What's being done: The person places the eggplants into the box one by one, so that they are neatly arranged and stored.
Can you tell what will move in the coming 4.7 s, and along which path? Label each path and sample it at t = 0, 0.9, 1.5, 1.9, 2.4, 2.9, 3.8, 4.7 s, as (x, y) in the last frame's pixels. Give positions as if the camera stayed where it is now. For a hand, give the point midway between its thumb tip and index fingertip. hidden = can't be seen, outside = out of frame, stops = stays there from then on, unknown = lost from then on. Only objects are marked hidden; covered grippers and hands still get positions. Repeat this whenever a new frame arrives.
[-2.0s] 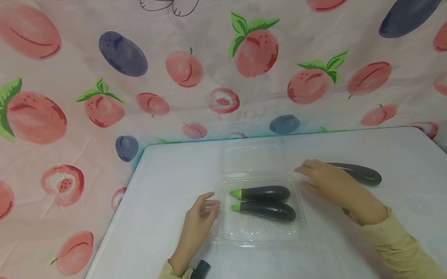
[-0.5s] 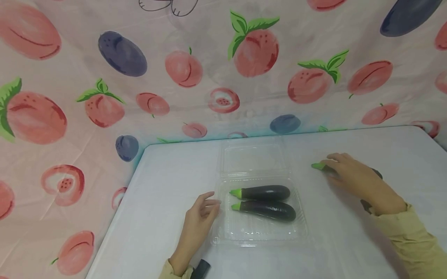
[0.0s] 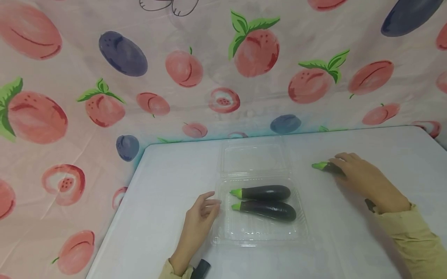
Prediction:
dark purple eggplant with green stem: (351, 171) (349, 171) (347, 170) (340, 169) (334, 169) (324, 169) (300, 178) (284, 184)
right hand: (334, 169) (337, 168) (335, 167) (330, 167) (324, 168) (313, 168) (290, 176) (275, 181)

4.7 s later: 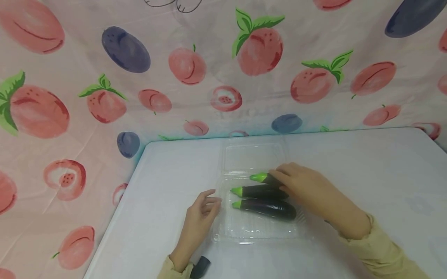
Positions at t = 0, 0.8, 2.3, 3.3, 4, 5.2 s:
dark purple eggplant with green stem: (286, 183) (272, 189) (261, 210) (260, 218) (260, 222) (260, 224)
right hand: (276, 180) (264, 187) (252, 205) (250, 215) (251, 221) (250, 221)

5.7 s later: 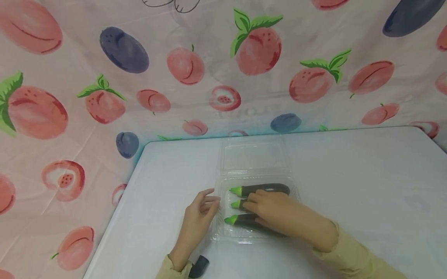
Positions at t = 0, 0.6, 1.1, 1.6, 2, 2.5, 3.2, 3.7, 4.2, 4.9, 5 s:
left hand: (219, 195) (214, 190) (212, 183) (211, 176) (212, 171) (216, 166) (218, 167) stops
right hand: (251, 213) (262, 196) (273, 181) (281, 171) (285, 163) stops

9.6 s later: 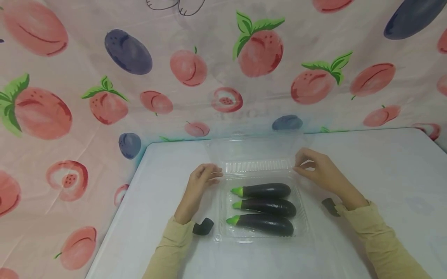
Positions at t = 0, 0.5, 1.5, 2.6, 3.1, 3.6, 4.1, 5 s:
clear plastic clamshell box: (259, 195) (259, 195) (259, 199) (259, 203) stops
left hand: (217, 166) (217, 164) (219, 170) (219, 176) (221, 177) (222, 179) (217, 180) (215, 211)
right hand: (296, 168) (296, 169) (296, 168) (300, 172) (301, 178) (301, 182) stops

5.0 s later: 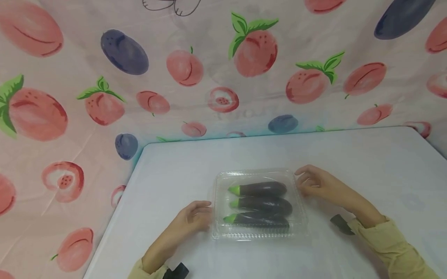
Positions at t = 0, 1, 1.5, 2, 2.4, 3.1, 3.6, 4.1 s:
left hand: (213, 210) (218, 229) stops
right hand: (298, 181) (300, 183) (304, 191) (308, 210) (309, 215) stops

